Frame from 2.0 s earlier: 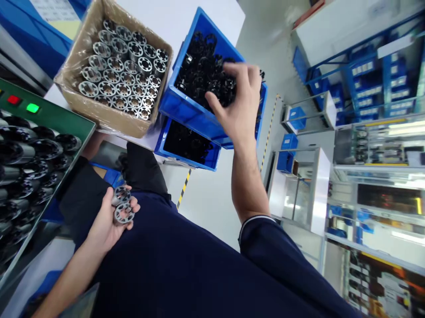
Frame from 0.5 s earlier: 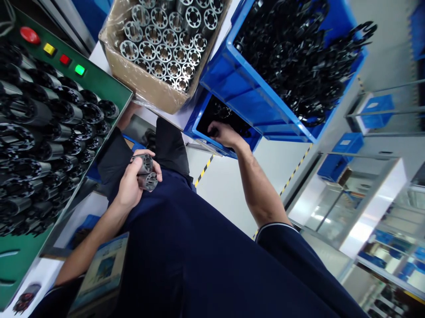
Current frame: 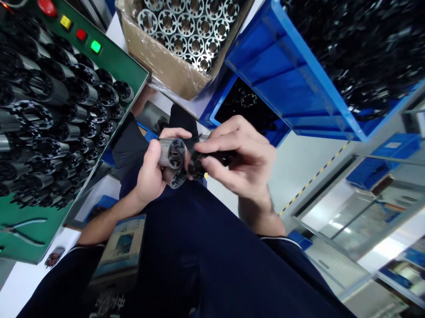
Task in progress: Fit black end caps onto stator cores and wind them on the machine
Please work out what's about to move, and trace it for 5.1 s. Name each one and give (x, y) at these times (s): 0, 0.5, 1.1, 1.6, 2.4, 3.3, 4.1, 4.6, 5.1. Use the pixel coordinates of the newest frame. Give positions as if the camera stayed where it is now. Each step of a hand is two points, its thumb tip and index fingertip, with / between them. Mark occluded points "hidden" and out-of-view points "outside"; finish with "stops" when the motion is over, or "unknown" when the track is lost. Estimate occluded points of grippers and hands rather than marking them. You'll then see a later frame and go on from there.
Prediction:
steel stator core: (171, 153) (172, 155) (172, 164) (163, 152) (138, 127) (159, 130) (159, 154) (86, 131) (89, 137)
steel stator core: (176, 176) (160, 185) (157, 190) (147, 182) (140, 171) (135, 171) (112, 176) hidden hidden
black plastic end cap: (197, 163) (187, 156) (186, 167) (176, 152) (152, 124) (168, 127) (158, 152) (85, 129) (87, 135)
black plastic end cap: (224, 159) (202, 162) (192, 177) (182, 168) (157, 165) (150, 170) (112, 173) hidden hidden
left hand: (158, 133)/(183, 141) (148, 153)/(173, 140) (150, 180)/(174, 149) (126, 157)/(159, 137) (108, 130)/(130, 125) (87, 132)/(138, 126) (124, 188)/(108, 164) (61, 146)/(26, 132) (66, 150)/(16, 133)
right hand: (200, 160)/(198, 154) (172, 163)/(168, 150) (168, 170)/(164, 163) (159, 176)/(150, 145) (163, 181)/(160, 170) (146, 187)/(146, 167) unknown

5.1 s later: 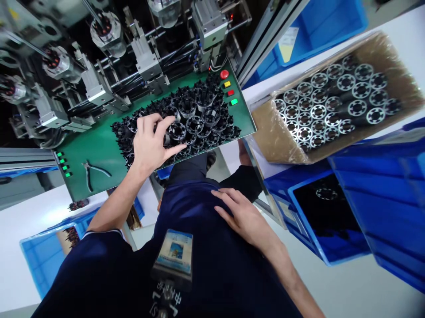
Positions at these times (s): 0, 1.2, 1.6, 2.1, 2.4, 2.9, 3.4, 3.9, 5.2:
steel stator core: hidden hidden hidden hidden hidden hidden hidden (366, 108) (266, 189)
steel stator core: hidden hidden hidden hidden hidden hidden hidden (335, 122) (261, 217)
black plastic end cap: hidden hidden hidden hidden hidden hidden hidden outside (288, 199)
left hand: (186, 145)/(168, 119) (151, 134)/(157, 127) (151, 131)/(158, 125) (163, 146)/(163, 129) (161, 142)/(161, 116) (380, 89)/(401, 64) (349, 91)/(357, 70) (390, 84)/(352, 107) (273, 184)/(285, 178)
right hand: (217, 206)/(210, 193) (163, 144)/(160, 143) (161, 147)/(161, 145) (182, 154)/(179, 142) outside (420, 180)/outside outside outside (271, 217)/(313, 202)

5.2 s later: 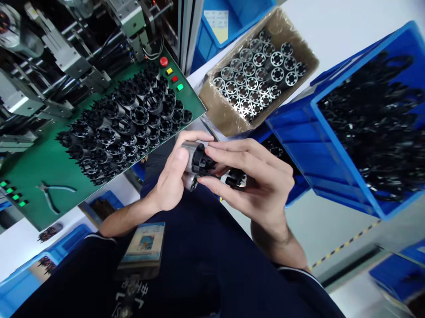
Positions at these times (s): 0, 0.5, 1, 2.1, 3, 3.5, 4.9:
steel stator core: (189, 156) (194, 156) (198, 156) (192, 139) (194, 144) (193, 184) (187, 162)
steel stator core: (190, 181) (195, 181) (199, 180) (193, 162) (210, 168) (198, 164) (186, 177)
black plastic end cap: (201, 159) (209, 161) (209, 160) (200, 139) (199, 138) hidden hidden
black plastic end cap: (236, 178) (239, 178) (232, 174) (203, 165) (215, 159) hidden hidden
right hand: (201, 179)/(207, 153) (204, 178)/(210, 157) (204, 174)/(207, 156) (199, 180)/(206, 155) (204, 183)/(222, 161) (208, 174)/(208, 168) (257, 159)/(254, 158)

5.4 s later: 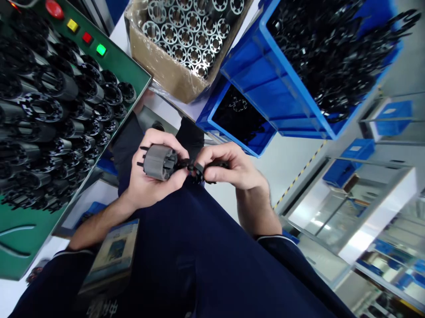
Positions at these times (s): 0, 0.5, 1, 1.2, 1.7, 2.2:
steel stator core: (159, 163) (146, 158) (139, 158) (143, 161) (102, 139) (99, 141)
steel stator core: (149, 171) (148, 175) (146, 181) (147, 184) (129, 165) (117, 169)
black plastic end cap: (144, 160) (128, 157) (125, 155) (127, 161) hidden hidden
black plastic end cap: (195, 170) (184, 155) (152, 157) (154, 163) (114, 134) (105, 135)
black plastic end cap: (218, 166) (189, 131) (163, 133) (163, 138) (151, 145) (138, 165)
left hand: (194, 167)/(167, 148) (176, 169)/(166, 147) (133, 147)/(157, 130) (140, 161)/(151, 135) (103, 137)/(121, 126) (56, 122)/(112, 122)
right hand: (198, 183)/(191, 178) (187, 152)/(180, 140) (158, 152)/(146, 143) (159, 155)/(143, 148) (160, 168)/(156, 127) (151, 164)/(123, 155)

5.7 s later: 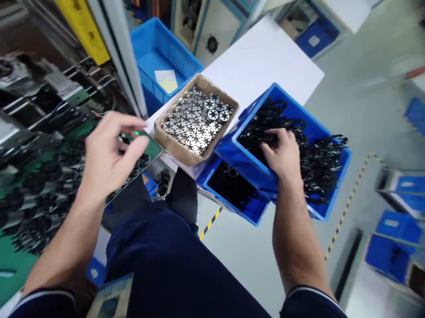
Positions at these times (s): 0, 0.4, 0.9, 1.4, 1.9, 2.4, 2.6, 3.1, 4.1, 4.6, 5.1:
steel stator core: hidden hidden (207, 81) (157, 195) (137, 235) (143, 230) (146, 228) (147, 221) (144, 208) (142, 201) (161, 211)
steel stator core: hidden hidden (206, 93) (154, 217) (132, 263) (139, 256) (142, 254) (147, 248) (144, 234) (161, 232) (162, 226)
black plastic end cap: hidden (279, 138) (276, 141) (235, 173) (139, 247) (154, 238) (157, 230) (152, 223) (150, 207) (132, 202) hidden
black plastic end cap: hidden hidden hidden hidden (153, 257) (169, 248) (172, 240) (169, 232) (155, 230) (161, 219) hidden
left hand: (165, 129)/(164, 120) (205, 112)/(212, 94) (209, 105)/(207, 88) (152, 182)/(172, 179) (126, 231)/(158, 205) unknown
right hand: (258, 145)/(261, 136) (269, 129)/(270, 132) (265, 130)/(278, 136) unknown

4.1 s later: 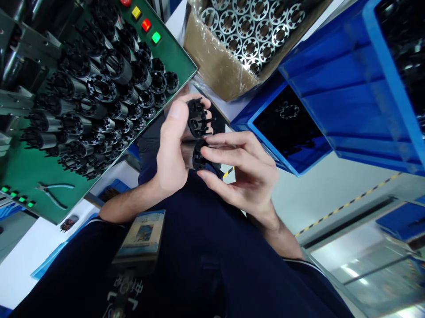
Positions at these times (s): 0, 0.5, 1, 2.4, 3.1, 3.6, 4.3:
steel stator core: (189, 119) (183, 112) (190, 149) (166, 174) (113, 212) (75, 258) (78, 253)
steel stator core: (190, 155) (203, 161) (191, 163) (171, 201) (128, 234) (90, 273) (94, 266)
black plastic end cap: (199, 117) (170, 109) hidden hidden (98, 215) (69, 259) (71, 253)
black plastic end cap: hidden hidden hidden (212, 176) (122, 216) (81, 258) (69, 264)
black plastic end cap: hidden hidden hidden (240, 156) (137, 197) (73, 256) (57, 261)
left hand: (186, 91)/(205, 107) (185, 112)/(172, 95) (184, 138)/(196, 145) (149, 159)/(170, 153) (94, 215)/(121, 178) (62, 272)/(73, 231) (54, 263)/(78, 229)
right hand: (200, 173)/(202, 154) (193, 171)/(201, 142) (264, 126)/(263, 119) (218, 164)/(214, 161) (133, 193)/(95, 217) (83, 241)/(63, 265) (76, 251)/(50, 270)

